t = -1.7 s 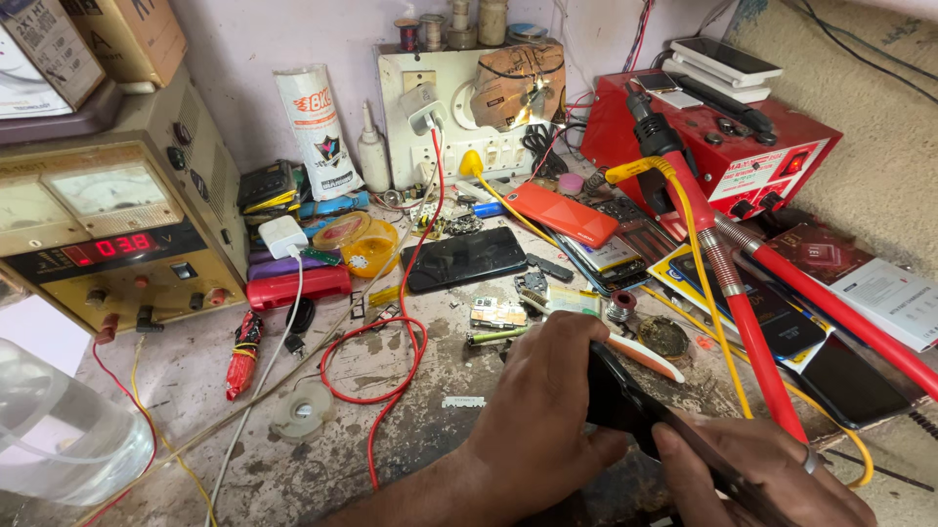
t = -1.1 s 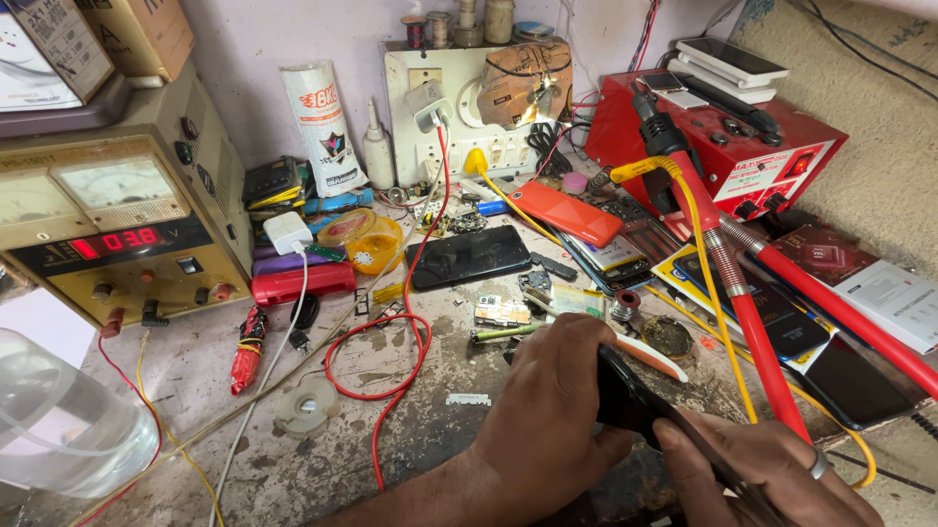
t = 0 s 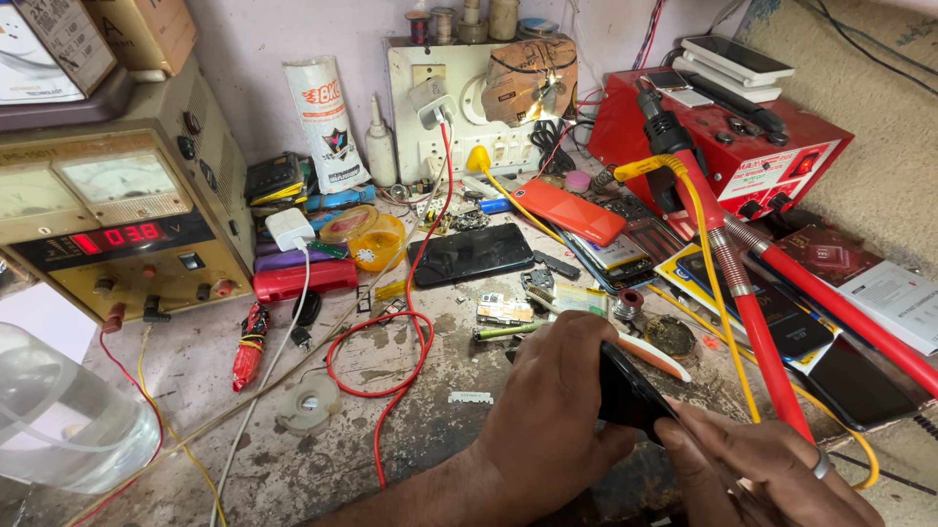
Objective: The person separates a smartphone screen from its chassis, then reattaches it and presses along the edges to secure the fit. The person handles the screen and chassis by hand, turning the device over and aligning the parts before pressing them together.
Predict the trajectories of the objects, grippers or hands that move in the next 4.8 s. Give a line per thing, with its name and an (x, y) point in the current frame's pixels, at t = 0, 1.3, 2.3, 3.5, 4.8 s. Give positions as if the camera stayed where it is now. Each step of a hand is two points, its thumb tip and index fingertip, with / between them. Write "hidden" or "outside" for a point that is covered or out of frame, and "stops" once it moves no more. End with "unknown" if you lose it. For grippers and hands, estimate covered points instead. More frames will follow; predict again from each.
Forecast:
black smartphone: (627, 392) (608, 352) (550, 328) (504, 314) (515, 339)
thin black ESD Super X card: (725, 471) (741, 385) (651, 381) (636, 360) (664, 340)
left hand: (629, 432)/(609, 329) (630, 416)/(603, 273) (588, 314)/(545, 265) (481, 241)/(469, 257) (502, 366)/(502, 300)
right hand: (674, 423)/(691, 417) (672, 386)/(684, 358) (591, 403)/(597, 370) (579, 385)/(592, 345) (604, 358)/(609, 340)

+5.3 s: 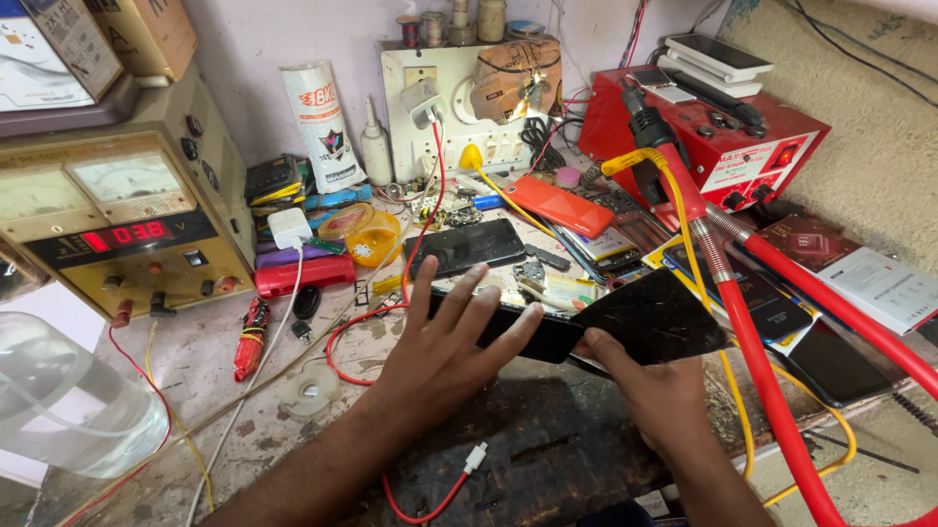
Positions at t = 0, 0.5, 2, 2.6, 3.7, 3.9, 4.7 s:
black smartphone: (506, 325) (515, 337) (485, 323) (480, 321) (473, 317) stops
thin black ESD Super X card: (654, 319) (666, 294) (638, 375) (603, 392) (574, 431) (586, 403) (571, 434)
left hand: (497, 344)/(533, 308) (516, 363)/(528, 296) (506, 355)/(469, 300) (501, 351)/(460, 297) (498, 345)/(448, 292) (497, 344)/(444, 289) (497, 343)/(438, 293)
right hand: (593, 333)/(596, 318) (588, 326)/(601, 304) (551, 352)/(573, 321) (532, 362)/(536, 326) (541, 402)/(541, 366) (534, 369)/(543, 364) (545, 408)/(542, 378)

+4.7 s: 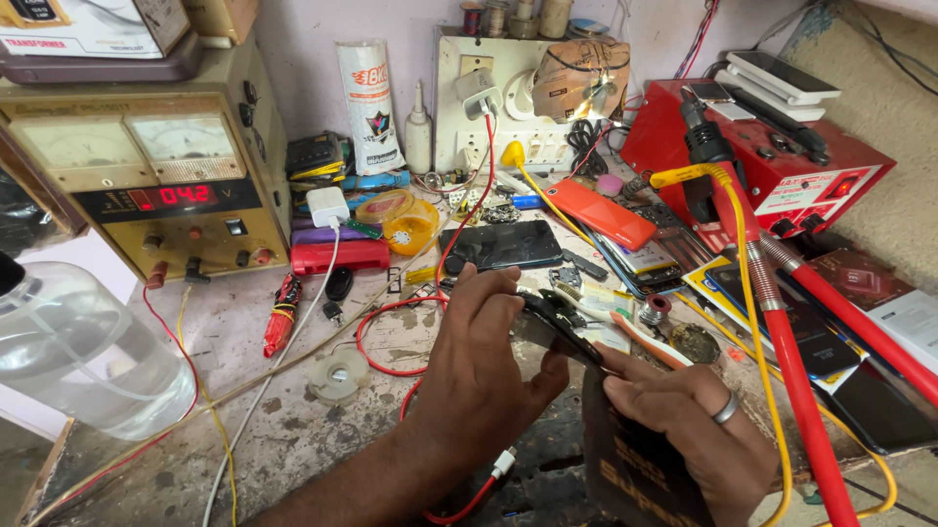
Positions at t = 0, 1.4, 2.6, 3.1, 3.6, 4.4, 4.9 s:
black smartphone: (536, 322) (500, 303) stops
thin black ESD Super X card: (639, 461) (659, 301) (646, 335) (649, 333) (617, 368) (555, 395) (550, 390)
left hand: (558, 355)/(516, 299) (542, 342)/(520, 274) (532, 336)/(489, 260) (527, 330)/(494, 260) (534, 329)/(496, 260) (525, 315)/(491, 260) (528, 320)/(492, 263)
right hand: (610, 430)/(612, 399) (573, 329)/(585, 294) (553, 319)/(563, 305) (552, 319)/(564, 309) (548, 313)/(566, 305) (545, 342)/(546, 310) (548, 345)/(543, 309)

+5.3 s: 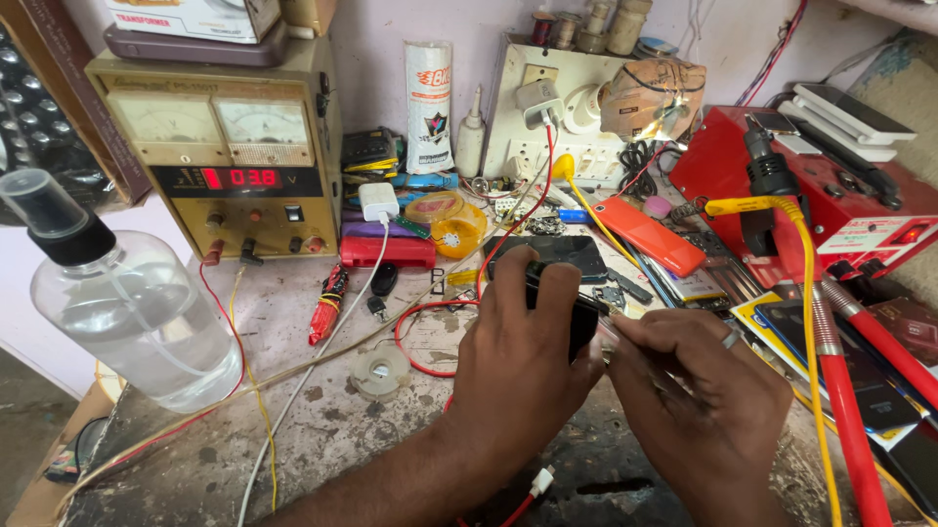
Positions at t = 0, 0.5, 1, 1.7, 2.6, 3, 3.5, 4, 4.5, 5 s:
black smartphone: (572, 316) (578, 300) (589, 282) (594, 283) (593, 285) (593, 286) stops
thin black ESD Super X card: (671, 378) (700, 343) (692, 322) (703, 313) (704, 317) (703, 307) (703, 316) (696, 310) stops
left hand: (592, 347)/(570, 276) (592, 331)/(573, 260) (595, 328)/(585, 253) (596, 326)/(584, 252) (598, 328)/(584, 250) (598, 328)/(585, 246) (599, 319)/(584, 246) stops
right hand: (614, 337)/(628, 317) (617, 323)/(634, 306) (623, 305)/(635, 291) (626, 303)/(633, 287) (623, 303)/(633, 287) (625, 301)/(634, 289) (621, 307)/(634, 291) stops

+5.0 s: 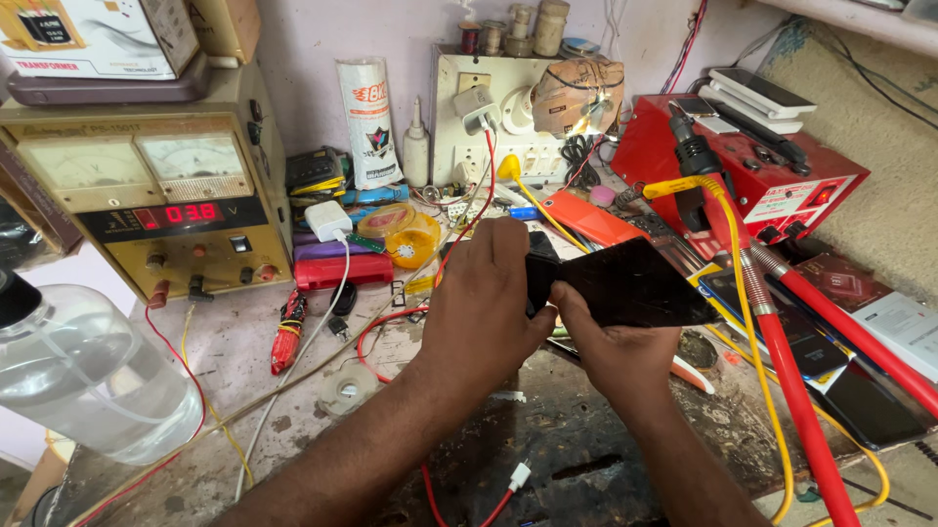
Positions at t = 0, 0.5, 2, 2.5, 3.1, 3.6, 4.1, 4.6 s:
black smartphone: (533, 284) (534, 292) (533, 316) (526, 319) (530, 320) stops
thin black ESD Super X card: (632, 285) (631, 293) (634, 289) (628, 293) (622, 296) (609, 304) (612, 317) (676, 287)
left hand: (547, 309)/(518, 245) (543, 327)/(520, 247) (568, 251)/(532, 259) (571, 255)/(529, 258) (570, 253)/(532, 255) (561, 239)/(530, 252) (563, 244)/(531, 260) (565, 243)/(536, 260)
right hand: (560, 293)/(572, 280) (558, 304)/(564, 291) (561, 294)/(566, 281) (554, 304)/(560, 286) (548, 309)/(557, 300) (550, 321)/(560, 310) (558, 324)/(565, 303) (605, 298)/(607, 290)

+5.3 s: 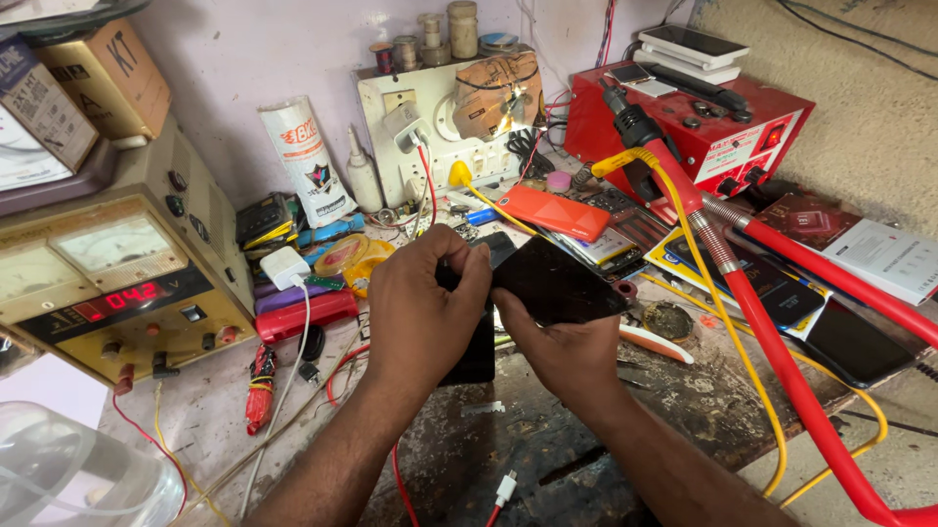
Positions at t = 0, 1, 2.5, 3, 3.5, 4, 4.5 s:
black smartphone: (472, 331) (468, 332) (466, 339) (462, 339) (440, 360) (405, 357) (383, 367)
thin black ESD Super X card: (557, 284) (551, 302) (530, 336) (519, 343) (541, 299) (485, 281) (464, 283)
left hand: (482, 249)/(461, 273) (494, 257)/(454, 273) (495, 259)/(452, 271) (482, 253)/(443, 267) (468, 269)/(435, 277) (403, 264)/(368, 286) (393, 290)/(344, 296)
right hand: (497, 299)/(501, 283) (499, 336)/(508, 309) (503, 377)/(508, 345) (508, 389)/(529, 364) (503, 339)/(502, 333) (442, 334)/(448, 322) (424, 342)/(430, 319)

